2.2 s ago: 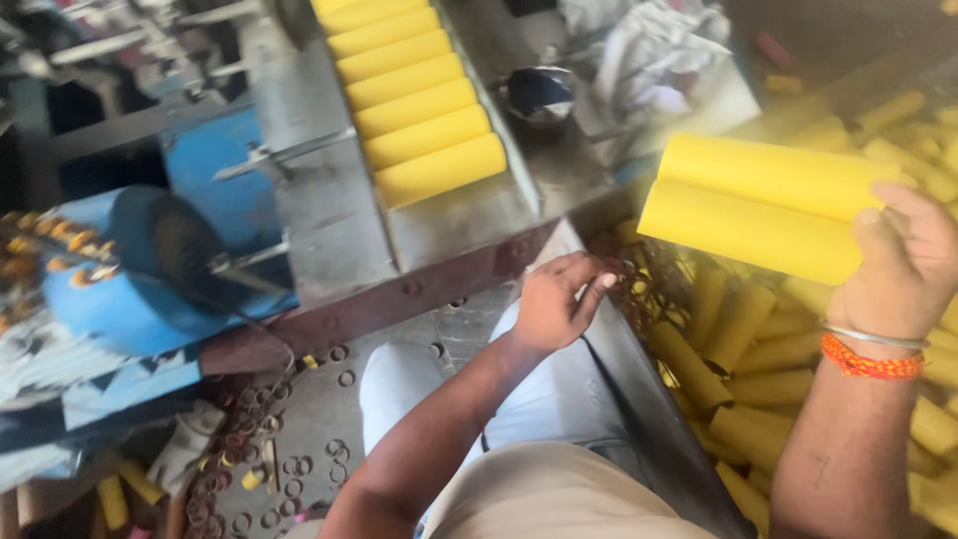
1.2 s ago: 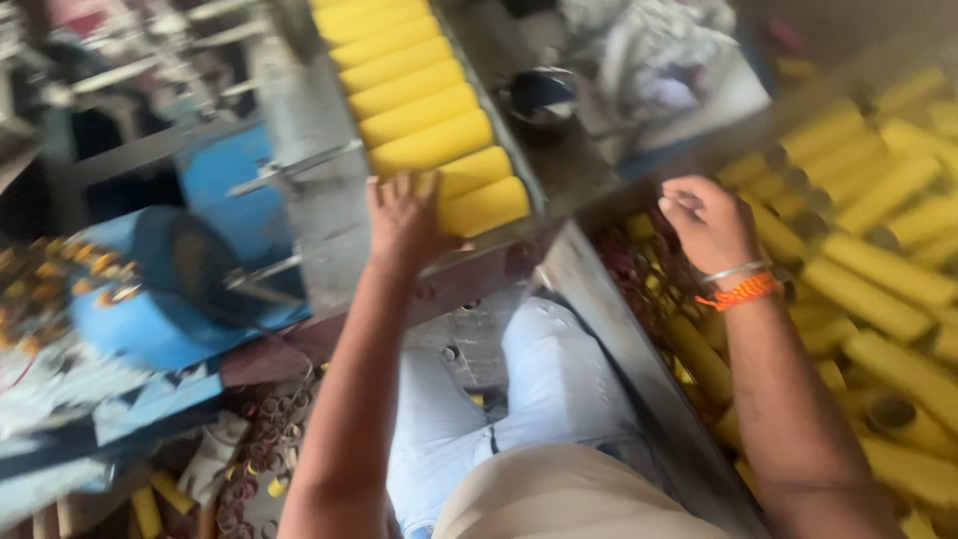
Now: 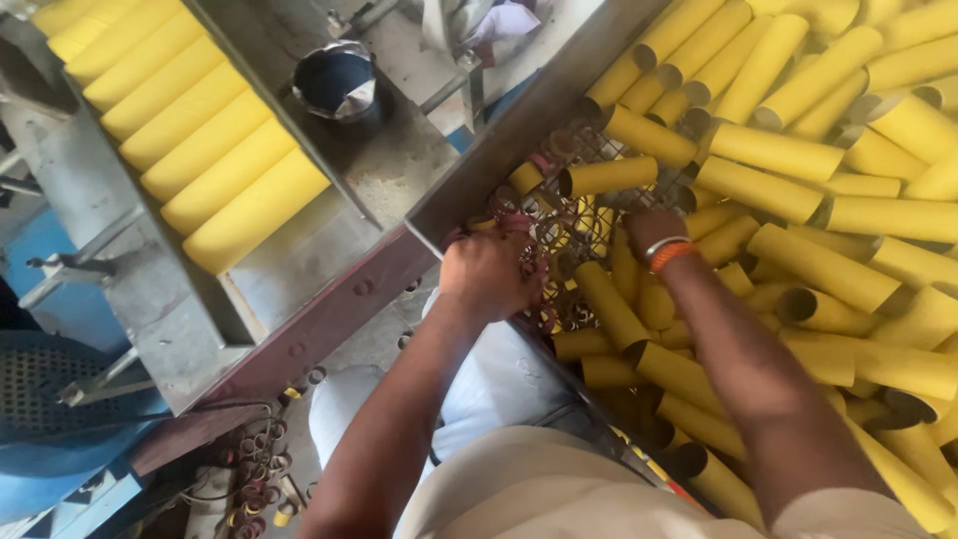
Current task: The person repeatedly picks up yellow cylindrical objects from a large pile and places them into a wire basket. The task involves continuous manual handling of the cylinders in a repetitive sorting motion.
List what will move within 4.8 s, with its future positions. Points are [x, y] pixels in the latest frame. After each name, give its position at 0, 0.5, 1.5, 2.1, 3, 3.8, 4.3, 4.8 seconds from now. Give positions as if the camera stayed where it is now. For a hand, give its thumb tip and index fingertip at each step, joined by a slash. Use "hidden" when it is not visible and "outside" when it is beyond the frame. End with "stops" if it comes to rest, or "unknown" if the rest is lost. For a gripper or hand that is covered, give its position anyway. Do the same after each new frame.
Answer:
yellow cardboard tube: hidden [616, 118] [295, 215] [147, 109] stops
yellow cardboard tube: hidden [619, 189] [320, 252] [165, 139] stops
yellow cardboard tube: hidden hidden hidden hidden hidden [367, 208] [289, 233] [204, 205]
yellow cardboard tube: hidden hidden hidden hidden hidden [404, 265] [320, 268] [233, 239]
left hand: [543, 268]/[516, 254] [535, 335]/[524, 324] [325, 305]/[252, 223] [514, 284]/[493, 222] [524, 274]/[507, 243] [323, 377]/[316, 366] [350, 283]/[271, 204] [455, 248]/[443, 192]
right hand: [636, 237]/[625, 223] [718, 136]/[716, 115] [331, 195]/[330, 191] [618, 263]/[617, 252] [593, 222]/[583, 210] [465, 164]/[455, 131] [342, 178]/[331, 173] [369, 364]/[355, 270]

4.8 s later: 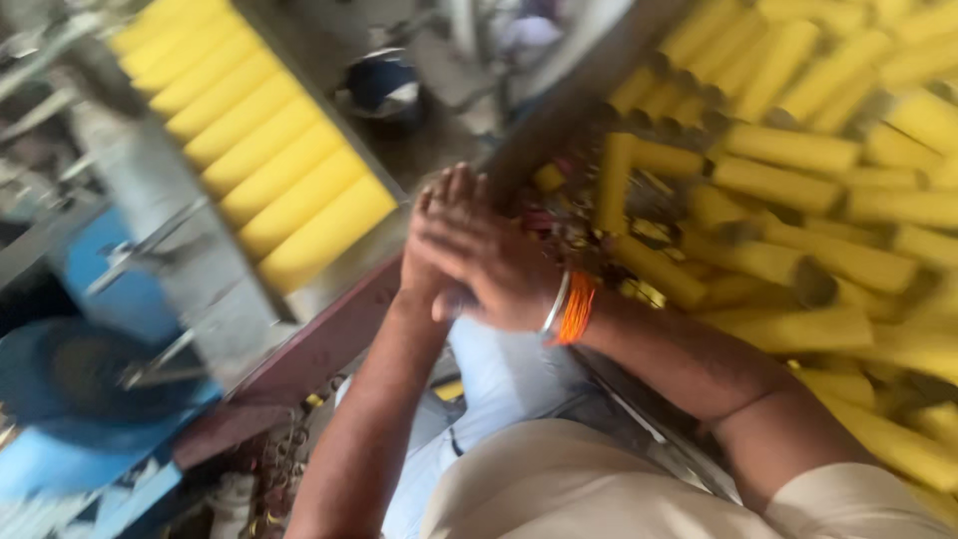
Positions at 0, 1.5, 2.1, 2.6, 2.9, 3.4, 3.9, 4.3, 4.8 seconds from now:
yellow cardboard tube: hidden hidden [727, 175] [299, 181] [331, 192] [250, 159] stops
yellow cardboard tube: hidden hidden [703, 221] [334, 223] [361, 224] [281, 195] stops
left hand: [487, 226]/[478, 171] [559, 245]/[537, 225] [570, 237]/[554, 203] [376, 244]/[273, 151] [379, 259]/[306, 181] [521, 242]/[505, 176] [550, 237]/[541, 204] [548, 233]/[534, 205] [510, 263]/[501, 226]
right hand: [424, 310]/[410, 227] [745, 298]/[748, 303] [793, 193]/[793, 185] [385, 158]/[341, 142] [459, 147]/[441, 133] [627, 270]/[637, 238] [566, 252]/[556, 223] [554, 226]/[543, 214] [575, 250]/[562, 215]

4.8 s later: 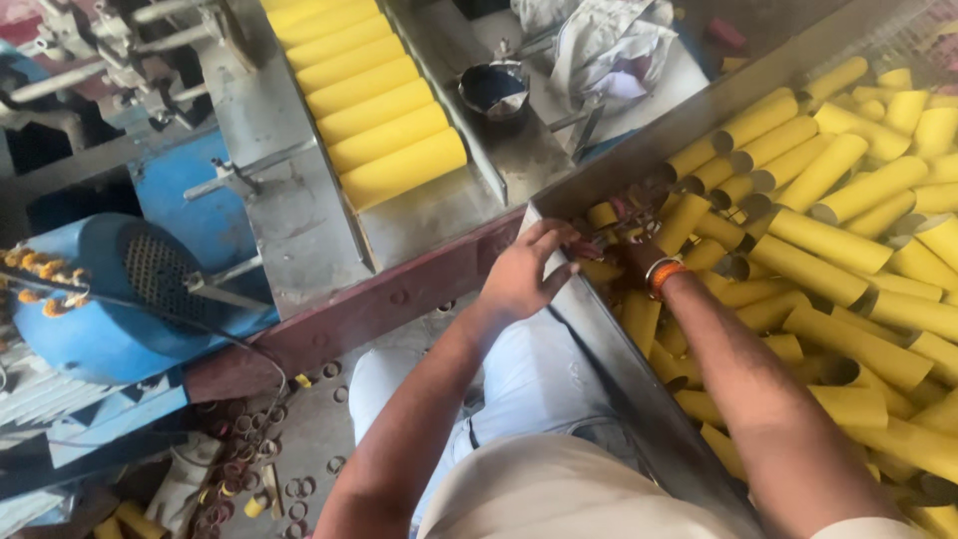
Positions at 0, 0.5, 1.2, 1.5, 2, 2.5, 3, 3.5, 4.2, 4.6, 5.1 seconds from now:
yellow cardboard tube: hidden [639, 245] [420, 182] [385, 128] stops
yellow cardboard tube: hidden [745, 339] [566, 259] [534, 216] [429, 185] [382, 136] stops
yellow cardboard tube: hidden hidden hidden hidden hidden hidden hidden hidden [439, 147] [420, 165] [375, 108]
yellow cardboard tube: hidden hidden hidden hidden hidden hidden hidden hidden [457, 192] [436, 198] [391, 137]
left hand: [577, 270]/[577, 236] [590, 279]/[611, 211] [401, 214]/[381, 176] [531, 260]/[500, 192] [431, 210]/[413, 164] [604, 239]/[604, 207] [601, 249]/[593, 221] [604, 247]/[600, 233] [491, 224]/[433, 112] [438, 243]/[400, 155] [613, 266]/[602, 214]
right hand: [610, 289]/[604, 255] [698, 284]/[693, 223] [609, 167]/[623, 147] [567, 164]/[585, 155] [653, 205]/[659, 197] [640, 276]/[654, 262] [673, 261]/[698, 239] [672, 242]/[668, 221] [499, 128]/[491, 112] [566, 165]/[573, 155] [679, 323]/[692, 302]

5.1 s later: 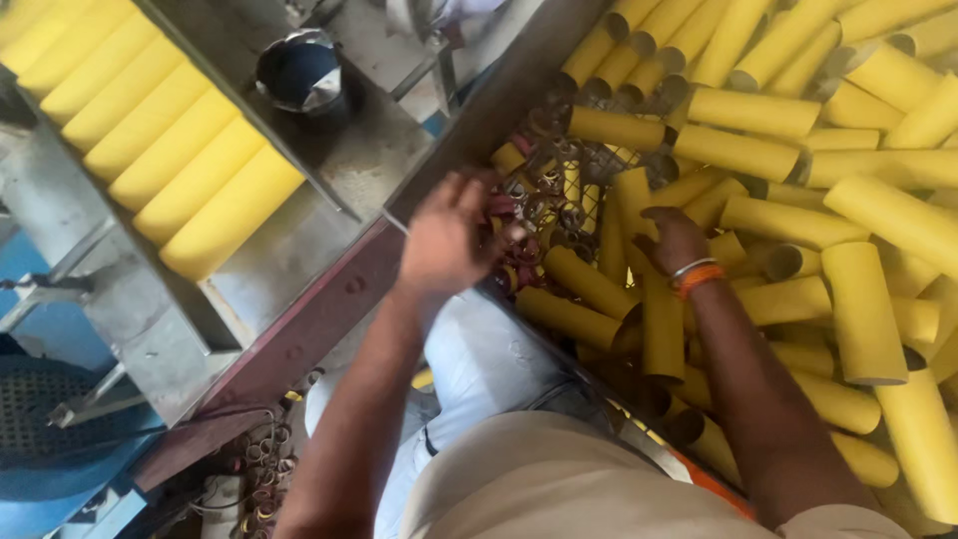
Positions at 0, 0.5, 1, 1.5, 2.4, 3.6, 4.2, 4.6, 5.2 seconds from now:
yellow cardboard tube: hidden hidden hidden [539, 111] [116, 77] stops
yellow cardboard tube: hidden hidden hidden [560, 193] [172, 134] stops
yellow cardboard tube: hidden hidden hidden hidden hidden [578, 255] [267, 169] [277, 181] [166, 139]
yellow cardboard tube: hidden hidden hidden hidden hidden [577, 290] [303, 210] [313, 217] [211, 193]
left hand: [523, 232]/[494, 175] [524, 234]/[519, 201] [541, 221]/[526, 202] [526, 258]/[443, 127] [383, 225]/[301, 147] [546, 250]/[528, 191] [333, 246]/[241, 138] [330, 268]/[243, 180] [537, 258]/[530, 211]
right hand: [636, 240]/[646, 212] [608, 194]/[605, 177] [570, 195]/[575, 192] [645, 99]/[638, 66] [611, 178]/[615, 166] [629, 258]/[615, 243] [338, 156]/[297, 145] [522, 153]/[517, 136] [601, 294]/[613, 273]

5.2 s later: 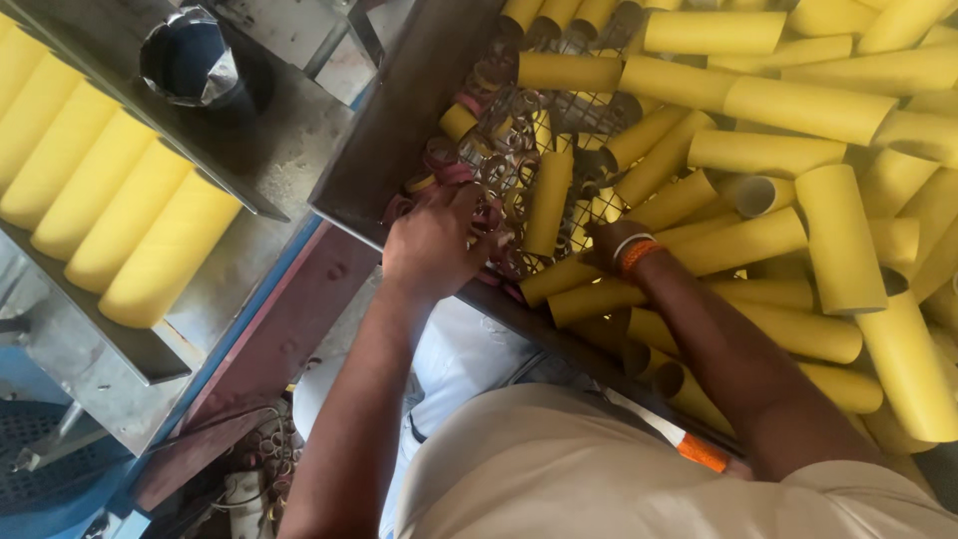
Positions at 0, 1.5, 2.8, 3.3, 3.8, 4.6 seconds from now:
yellow cardboard tube: hidden [199, 193] [85, 199] stops
yellow cardboard tube: hidden [246, 249] [139, 240] stops
yellow cardboard tube: hidden hidden hidden hidden [397, 106] [188, 248]
yellow cardboard tube: hidden hidden hidden hidden [444, 198] [242, 266]
left hand: [495, 242]/[481, 192] [305, 270]/[127, 183] [457, 208]/[443, 184] [478, 201]/[454, 174] [287, 305]/[279, 282] [268, 304]/[159, 234]
right hand: [583, 258]/[594, 234] [228, 164]/[199, 140] [547, 89]/[531, 58] [534, 122]/[522, 115] [529, 60]/[514, 20] [215, 188]/[199, 170]

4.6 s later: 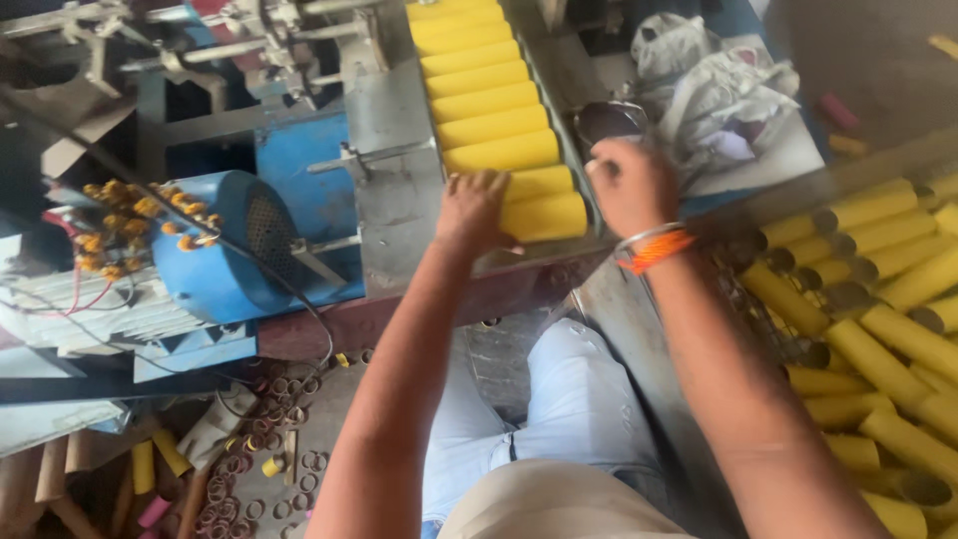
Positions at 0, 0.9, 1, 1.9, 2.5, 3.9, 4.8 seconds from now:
yellow cardboard tube: [527, 186] [509, 152] stops
yellow cardboard tube: [539, 219] [519, 183] stops
yellow cardboard tube: hidden hidden hidden [865, 216] [573, 189] [486, 163] [486, 163]
yellow cardboard tube: hidden hidden hidden [829, 271] [572, 240] [495, 195] [495, 195]
yellow cardboard tube: hidden hidden hidden hidden hidden [707, 393] [824, 313]
left hand: [518, 254]/[506, 168] [699, 322]/[699, 276] [702, 326]/[703, 281] [703, 310]/[695, 241] [498, 303]/[471, 260] [694, 316]/[691, 276] [687, 268]/[676, 221]
right hand: [594, 167]/[598, 153] [677, 377]/[703, 361] [704, 379]/[727, 361] [934, 270]/outside [639, 185]/[647, 161] [740, 411]/[733, 396] [904, 291]/[906, 273]

